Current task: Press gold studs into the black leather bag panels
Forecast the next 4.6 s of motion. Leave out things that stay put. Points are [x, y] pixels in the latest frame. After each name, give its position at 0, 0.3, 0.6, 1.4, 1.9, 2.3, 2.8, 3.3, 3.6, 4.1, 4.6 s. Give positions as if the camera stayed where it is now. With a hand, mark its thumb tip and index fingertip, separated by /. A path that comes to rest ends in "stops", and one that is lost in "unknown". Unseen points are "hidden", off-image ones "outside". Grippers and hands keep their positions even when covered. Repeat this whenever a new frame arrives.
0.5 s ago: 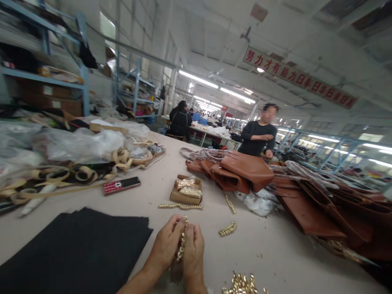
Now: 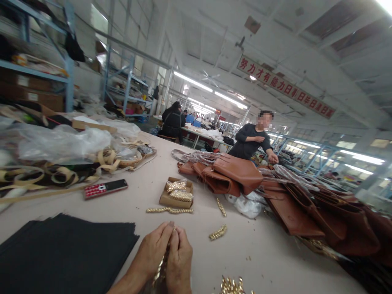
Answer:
gold stud strip: [162, 261] [161, 261] [159, 245] [138, 241] [144, 238] [162, 220] [155, 217] [149, 226] [160, 223] [158, 223] [163, 226]
left hand: [173, 227]/[175, 235] [175, 227]/[173, 238] [164, 215]/[166, 229] [139, 206]/[148, 211] [147, 208]/[156, 213] [157, 210]/[159, 210] [153, 208]/[150, 203] [161, 212]/[165, 201] [168, 221]/[171, 204] [162, 231]/[169, 216] [152, 227]/[163, 219]
right hand: [176, 232]/[167, 230] [177, 232]/[168, 238] [193, 225]/[188, 224] [158, 251]/[158, 251] [161, 244]/[160, 244] [176, 220]/[180, 221] [180, 221]/[182, 217] [177, 213]/[173, 202] [174, 221]/[171, 216] [173, 218]/[176, 214] [180, 222]/[180, 218]

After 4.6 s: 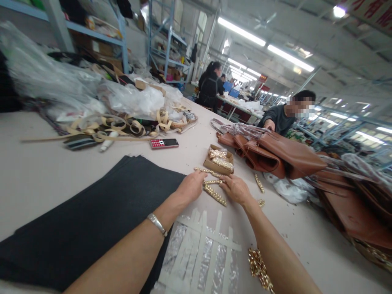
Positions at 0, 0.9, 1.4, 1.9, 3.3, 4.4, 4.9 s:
gold stud strip: [213, 182] [225, 185] stops
gold stud strip: [215, 194] [216, 189] [220, 208] [220, 210] [230, 199] [238, 213] [238, 213]
left hand: [201, 181]/[209, 177] [213, 179]/[215, 182] [223, 187]/[223, 193] [222, 187]/[220, 194] [215, 187]/[215, 183] [221, 188]/[225, 186] [230, 201]/[233, 202]
right hand: [222, 183]/[221, 180] [216, 193]/[213, 188] [229, 189]/[220, 191] [234, 190]/[226, 190] [252, 192]/[249, 193] [208, 206]/[206, 206] [211, 201]/[207, 202]

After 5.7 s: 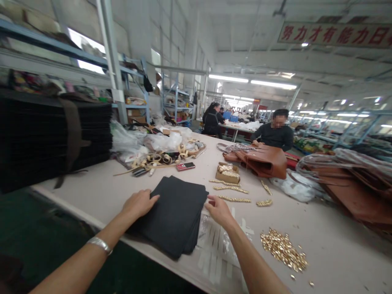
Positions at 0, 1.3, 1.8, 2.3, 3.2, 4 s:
stack of black leather panels: [171, 212] [182, 206] [186, 214] [189, 223] [182, 221] [183, 217]
right hand: [207, 203]/[207, 196] [205, 208]/[207, 201] [304, 246]/[273, 228] unknown

